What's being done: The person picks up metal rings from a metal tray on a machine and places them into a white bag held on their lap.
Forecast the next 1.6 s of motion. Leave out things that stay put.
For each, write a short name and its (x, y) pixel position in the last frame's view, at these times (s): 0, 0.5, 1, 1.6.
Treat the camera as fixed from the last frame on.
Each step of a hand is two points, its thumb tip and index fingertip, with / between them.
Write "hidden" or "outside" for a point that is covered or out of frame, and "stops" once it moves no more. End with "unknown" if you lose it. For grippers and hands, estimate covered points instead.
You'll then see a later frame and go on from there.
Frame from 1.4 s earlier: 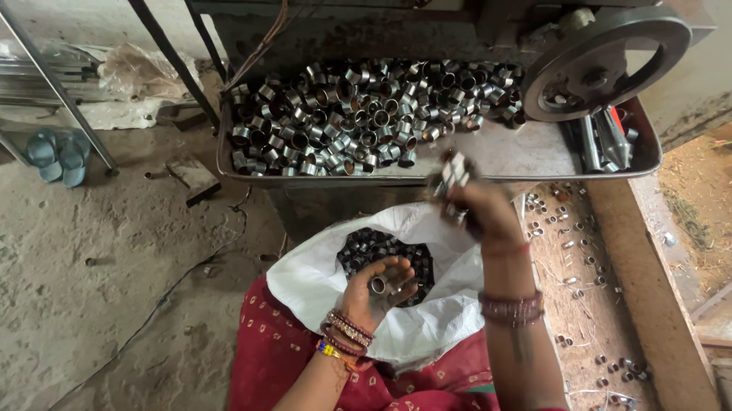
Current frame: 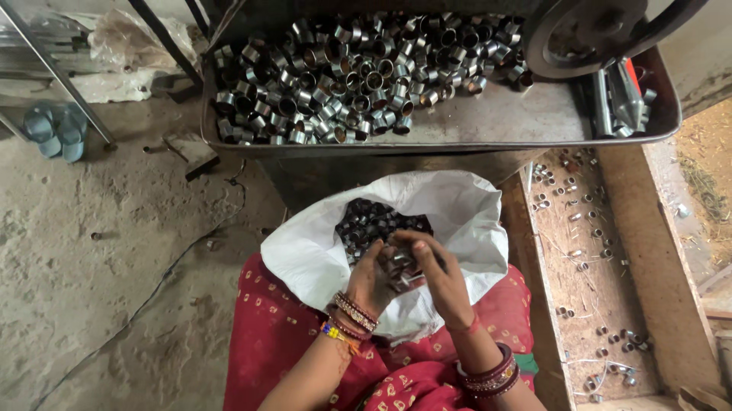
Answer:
small bunch of metal rings: hidden (381, 279) (380, 277) (370, 265)
handful of shiny metal rings: hidden hidden (454, 92) (475, 109)
left hand: (380, 240)/(399, 247) (383, 249)/(395, 256) (382, 249)/(392, 257) (372, 236)/(385, 240)
right hand: (423, 238)/(406, 230) (391, 113)/(436, 45) (420, 123)/(435, 93) (496, 97)/(489, 78)

